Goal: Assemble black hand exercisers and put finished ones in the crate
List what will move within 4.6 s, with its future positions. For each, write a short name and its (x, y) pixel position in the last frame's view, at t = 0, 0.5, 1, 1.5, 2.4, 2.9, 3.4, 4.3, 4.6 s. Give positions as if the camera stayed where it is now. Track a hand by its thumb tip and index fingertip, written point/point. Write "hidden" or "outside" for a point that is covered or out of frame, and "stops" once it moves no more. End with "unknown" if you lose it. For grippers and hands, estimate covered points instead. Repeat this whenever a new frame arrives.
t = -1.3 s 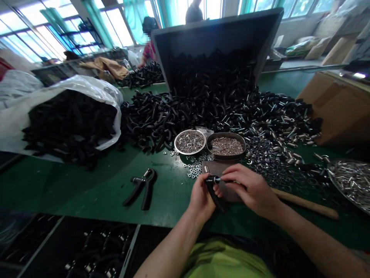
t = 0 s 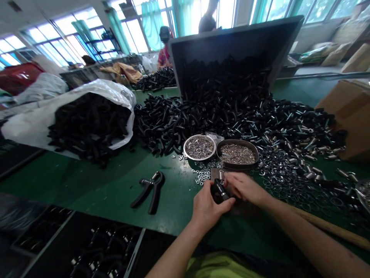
black exerciser handle with adjuster head: (218, 192) (225, 199) (225, 199) (225, 199) (225, 199) (225, 201) (226, 200) (219, 196) (220, 195)
silver spring with adjusting bolt: (221, 175) (231, 187) (231, 188) (230, 189) hidden hidden (232, 188) (221, 176) (226, 177)
left hand: (232, 200)/(219, 186) (233, 215)/(224, 192) (232, 215)/(222, 191) (232, 213)/(222, 192) (231, 212)/(223, 193) (230, 210)/(223, 193) (230, 214)/(228, 188) (210, 178)/(220, 184) (221, 186)/(224, 182)
right hand: (222, 175)/(225, 187) (205, 145)/(202, 147) (194, 156)/(194, 155) (195, 155)/(196, 154) (225, 186)/(226, 189) (226, 189)/(224, 191) (234, 149)/(235, 149) (227, 187)/(227, 189) (231, 187)/(229, 184)

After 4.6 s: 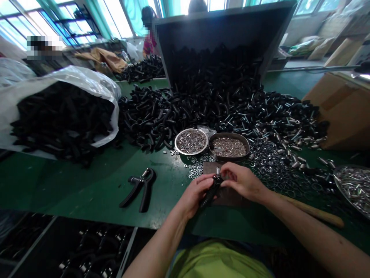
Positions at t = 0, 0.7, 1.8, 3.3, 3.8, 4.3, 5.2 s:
black exerciser handle with adjuster head: (212, 189) (215, 191) (200, 187) (215, 196) (213, 192) (214, 191) (214, 183)
silver spring with adjusting bolt: (218, 171) (223, 180) (202, 166) (222, 182) (223, 182) (221, 181) (219, 169)
wooden-handled hammer: (289, 202) (279, 198) (282, 198) (282, 198) (285, 196) (283, 192) (279, 196)
left hand: (213, 180)/(216, 176) (220, 204)/(215, 182) (193, 172)/(200, 176) (219, 207)/(219, 182) (219, 207)/(214, 185) (220, 207)/(214, 184) (228, 195)/(212, 178)
right hand: (223, 180)/(221, 178) (260, 195)/(260, 188) (218, 184)/(218, 188) (228, 188)/(226, 189) (263, 190)/(258, 183) (261, 193)/(251, 184) (240, 189)/(236, 172)

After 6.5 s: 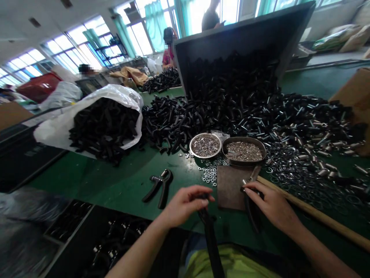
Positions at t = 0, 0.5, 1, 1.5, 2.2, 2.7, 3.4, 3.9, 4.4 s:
black exerciser handle with adjuster head: (249, 203) (256, 224) (243, 224) (233, 223) (228, 206) (230, 217) (244, 218) (239, 208) (239, 208)
black hooked exerciser handle: (209, 232) (232, 217) (226, 209) (217, 198) (211, 195) (215, 201) (228, 195) (223, 203) (223, 203)
silver spring with adjusting bolt: (245, 183) (250, 191) (240, 191) (228, 190) (222, 186) (230, 191) (235, 187) (230, 183) (230, 183)
left hand: (208, 203)/(212, 193) (255, 215)/(235, 197) (249, 207)/(234, 189) (237, 208)/(222, 180) (230, 206)/(214, 176) (232, 214)/(217, 180) (242, 207)/(231, 180) (193, 150)/(193, 151) (191, 154)/(192, 154)
right hand: (248, 189)/(244, 189) (260, 200)/(252, 202) (256, 209)/(248, 202) (246, 200)/(240, 194) (236, 196)/(230, 195) (226, 195)/(226, 200) (233, 191)/(237, 195) (223, 142)/(221, 144) (216, 145)/(215, 144)

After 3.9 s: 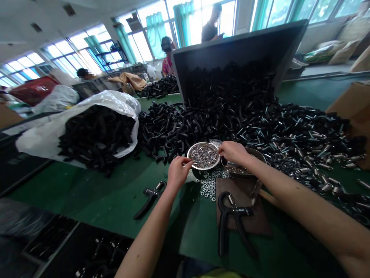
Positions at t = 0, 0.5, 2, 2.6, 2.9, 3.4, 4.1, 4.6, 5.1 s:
black hooked exerciser handle: (223, 224) (223, 224) (223, 224) (223, 224) (223, 224) (223, 224) (227, 197) (225, 200) (222, 204)
wooden-handled hammer: (272, 200) (272, 200) (272, 200) (272, 200) (272, 200) (272, 200) (311, 221) (282, 225) (295, 231)
left hand: (191, 162)/(191, 162) (189, 166)/(189, 166) (197, 160)/(197, 162) (210, 188)/(207, 192) (215, 198)/(214, 198) (222, 205)/(219, 198) (230, 211)/(237, 211) (231, 217)/(233, 208) (226, 221)/(232, 210)
right hand: (222, 154)/(219, 155) (215, 156)/(213, 154) (237, 183)/(235, 185) (232, 190)/(229, 188) (226, 193)/(222, 194) (223, 204)/(224, 208) (282, 208)/(286, 207) (261, 212)/(250, 203) (286, 223)/(275, 215)

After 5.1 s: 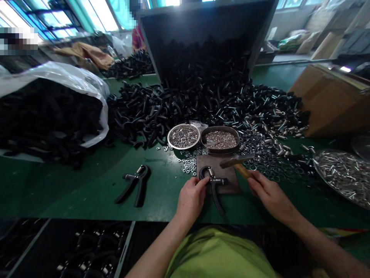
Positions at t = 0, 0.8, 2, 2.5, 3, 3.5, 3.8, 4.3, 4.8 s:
black exerciser handle with adjuster head: (216, 195) (198, 192) (209, 189) (209, 189) (209, 189) (209, 189) (209, 189) (209, 189) (208, 176)
black hooked exerciser handle: (202, 176) (195, 194) (226, 189) stops
silver spring with adjusting bolt: (210, 172) (211, 172) (216, 170) stops
wooden-handled hammer: (253, 181) (261, 182) (276, 175) (276, 175) (276, 175) (276, 175) (276, 175) (274, 176) (269, 163)
left hand: (204, 188)/(209, 179) (206, 190)/(206, 182) (215, 133)/(215, 134) (216, 134)/(215, 135) (199, 174)/(198, 175) (207, 174)/(205, 174) (219, 177)/(218, 176) (219, 178)/(217, 176) (213, 188)/(220, 176)
right hand: (249, 179)/(242, 176) (256, 187)/(248, 172) (225, 131)/(224, 132) (226, 141)/(226, 139) (219, 164)/(219, 165) (216, 166)/(218, 165) (216, 166)/(217, 165) (254, 172)/(253, 167) (268, 169)/(259, 154)

